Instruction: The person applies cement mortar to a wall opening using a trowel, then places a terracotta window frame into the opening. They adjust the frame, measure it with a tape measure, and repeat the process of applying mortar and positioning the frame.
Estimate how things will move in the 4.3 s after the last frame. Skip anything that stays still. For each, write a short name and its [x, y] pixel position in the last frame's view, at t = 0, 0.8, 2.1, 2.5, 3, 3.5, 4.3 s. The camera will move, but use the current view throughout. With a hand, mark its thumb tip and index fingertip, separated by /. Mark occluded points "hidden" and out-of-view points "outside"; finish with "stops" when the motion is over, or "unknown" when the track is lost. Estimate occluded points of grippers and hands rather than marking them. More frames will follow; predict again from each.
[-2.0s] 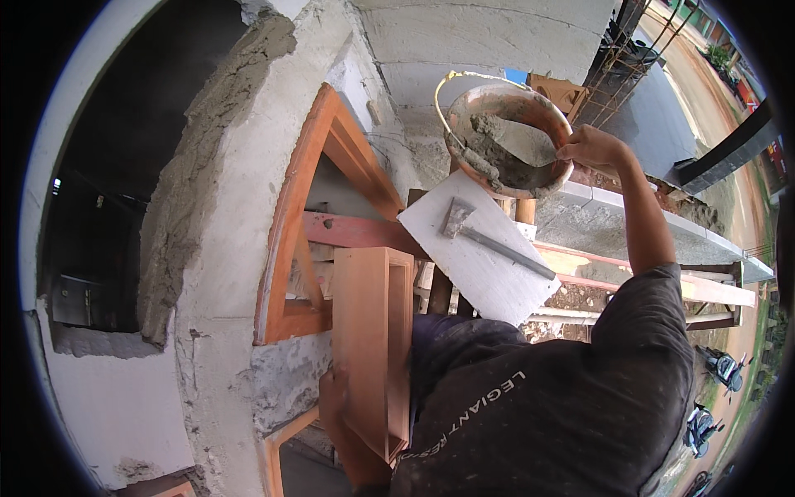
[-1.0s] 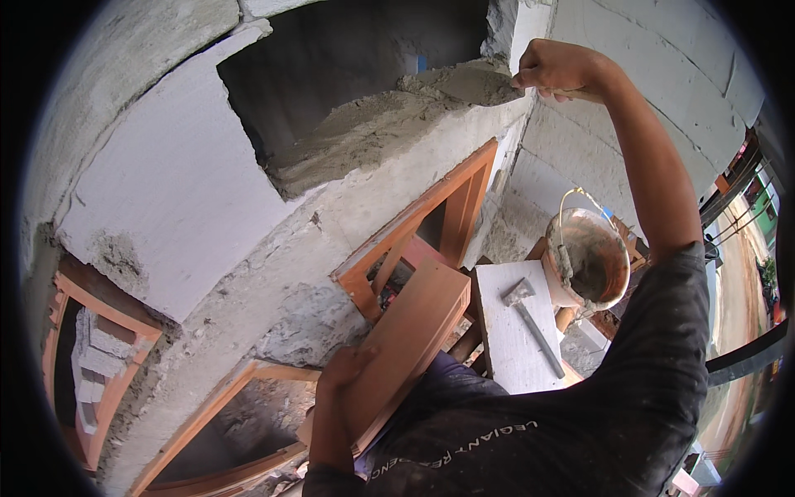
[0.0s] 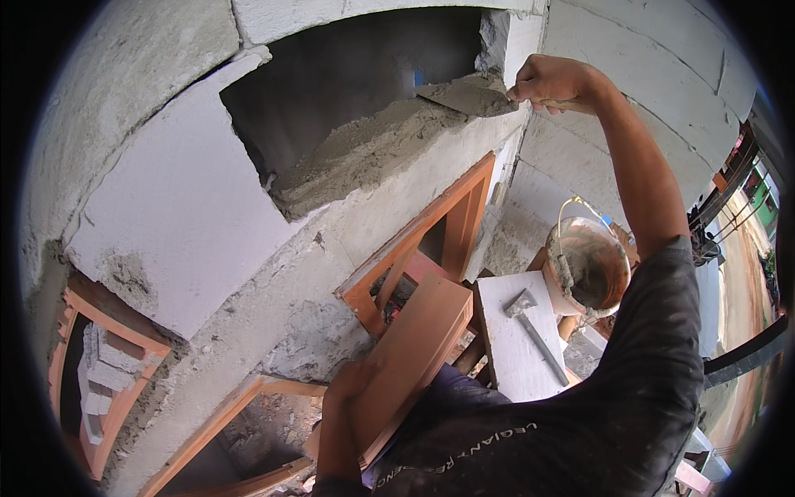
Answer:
mortar trowel with wooden handle: [484, 99] [594, 157] [621, 324] stops
metal hatchet with gray handle: [534, 333] [534, 333] [532, 327] [478, 224] [308, 94] [530, 247] [529, 340]
right hand: [519, 95]/[533, 100] [605, 178]/[613, 187] [532, 341]/[543, 332] [485, 263]/[488, 245] [334, 150]/[345, 95] [518, 275]/[525, 255] [387, 194]/[372, 169]

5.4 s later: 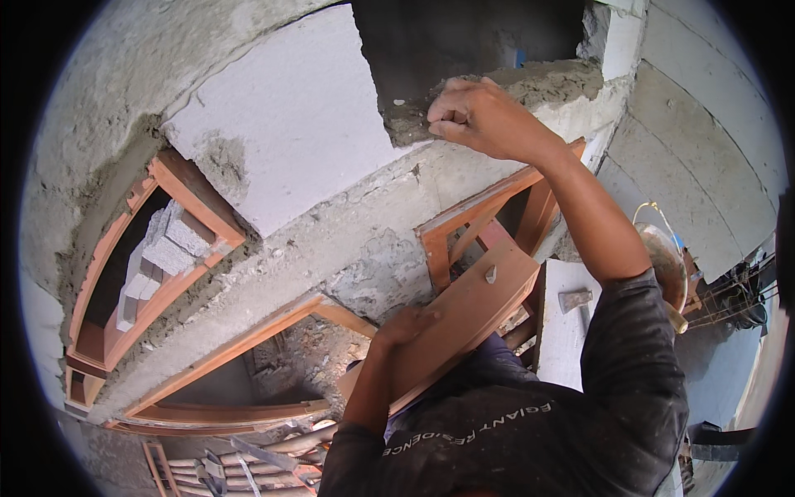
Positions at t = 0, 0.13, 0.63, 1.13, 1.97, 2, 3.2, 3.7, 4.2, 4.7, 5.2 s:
terracotta-colored rectangular window frame: [457, 318] [459, 316] [451, 323] [459, 321] [461, 321] [459, 322] [533, 139] [546, 73] [523, 61] [508, 54] [496, 51]
left hand: [439, 317]/[427, 323] [439, 316]/[426, 320] [436, 316]/[425, 325] [439, 321]/[425, 326] [437, 321]/[423, 320] [436, 321]/[422, 321] [317, 439]/[210, 267] [436, 155]/[345, 121] [438, 122]/[353, 83] [430, 93]/[360, 42] [408, 86]/[346, 48]
right hand: [447, 135]/[444, 124] [513, 152]/[506, 135] [505, 288]/[510, 272] [506, 159]/[506, 143] [585, 231]/[588, 231] [582, 242]/[586, 246] [626, 88]/[589, 72] [592, 22]/[554, 24] [576, 5]/[545, 17] outside/[541, 4] outside/[528, 2]

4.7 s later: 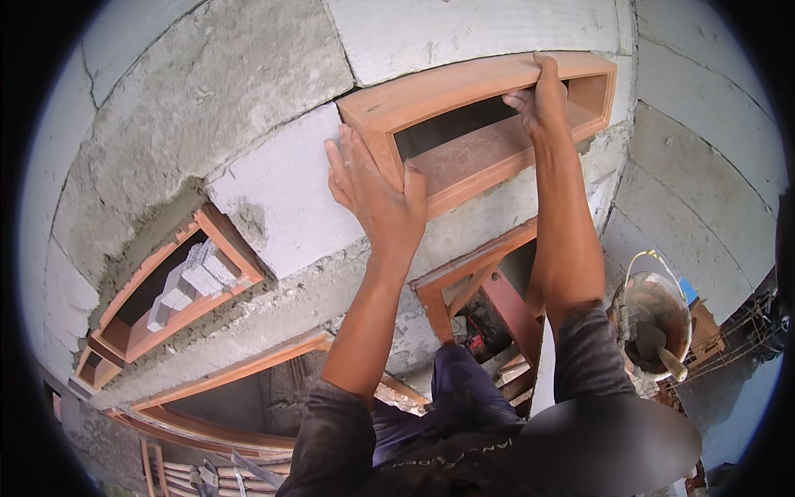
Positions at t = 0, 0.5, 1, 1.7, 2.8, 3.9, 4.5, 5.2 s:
terracotta-colored rectangular window frame: [478, 128] [472, 124] [475, 121] [493, 111] [469, 120] [481, 116] [465, 127] [471, 142]
left hand: [408, 171]/[349, 132] [395, 163]/[343, 133] [384, 160]/[330, 135] [378, 161]/[324, 136] [384, 159]/[332, 136] [374, 153]/[313, 141] [358, 157]/[330, 127] [365, 134]/[336, 107]
right hand: [538, 54]/[518, 68] [524, 54]/[508, 68] [515, 54]/[499, 69] [511, 56]/[495, 75] [508, 51]/[493, 69] [578, 87]/[589, 100] [585, 87]/[601, 98] [586, 85]/[602, 96]

